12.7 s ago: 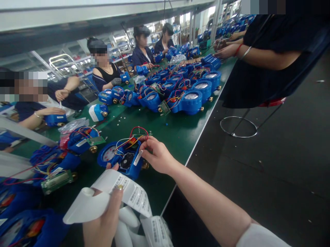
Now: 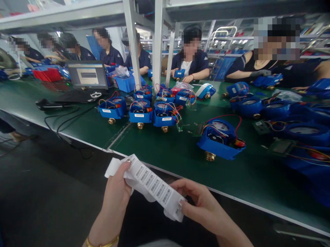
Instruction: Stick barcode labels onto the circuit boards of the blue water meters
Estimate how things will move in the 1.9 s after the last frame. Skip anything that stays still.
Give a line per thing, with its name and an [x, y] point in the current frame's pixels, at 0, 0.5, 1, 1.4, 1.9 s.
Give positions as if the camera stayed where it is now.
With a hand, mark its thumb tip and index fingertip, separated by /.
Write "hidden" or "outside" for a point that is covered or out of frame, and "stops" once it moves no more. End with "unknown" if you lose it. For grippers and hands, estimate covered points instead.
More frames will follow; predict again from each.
white barcode label strip: [150, 184] [152, 184] [160, 189] stops
left hand: [130, 162]/[128, 159] [125, 161]/[124, 159] [171, 189]/[165, 179] [163, 179]/[160, 173] [168, 182]/[163, 176]
right hand: [175, 206]/[168, 192] [186, 201]/[180, 189] [176, 189]/[174, 179] [182, 195]/[177, 182] [184, 193]/[178, 181]

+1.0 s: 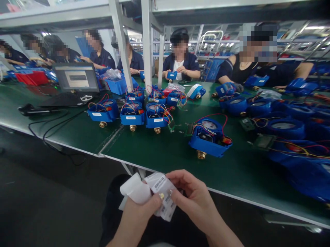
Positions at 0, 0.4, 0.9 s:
left hand: [162, 191]/[157, 182] [154, 182]/[152, 175] [160, 185]/[155, 178]
right hand: [168, 191]/[166, 181] [174, 196]/[169, 183] [175, 194]/[169, 183]

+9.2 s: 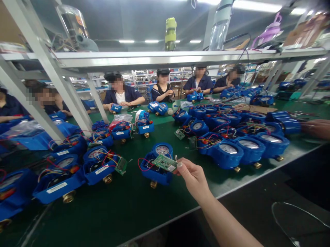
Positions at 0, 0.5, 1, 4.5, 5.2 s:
white barcode label strip: hidden hidden outside [136, 195] [139, 229]
blue water meter with circuit board: [159, 165] [152, 175] [149, 184] [164, 167] [160, 185]
small white barcode label: hidden hidden hidden [180, 135] [178, 217]
right hand: [178, 163]/[174, 175] [172, 191]/[172, 181] outside [187, 166]/[181, 141] [185, 212]/[184, 218]

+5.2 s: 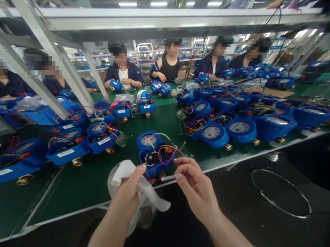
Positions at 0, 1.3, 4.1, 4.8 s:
white barcode label strip: [135, 187] [140, 186] [109, 201] [144, 180]
blue water meter with circuit board: [155, 154] [156, 152] [130, 122] [130, 122]
blue water meter with circuit board: [209, 133] [209, 133] [155, 151] [161, 146]
small white barcode label: [168, 178] [164, 165] [133, 124] [133, 124]
left hand: [145, 166]/[139, 164] [148, 164]/[145, 163] [121, 178]/[115, 177] [143, 148]/[139, 150]
right hand: [175, 175]/[174, 180] [171, 163]/[170, 164] [172, 146]/[150, 137] [177, 144]/[168, 129]

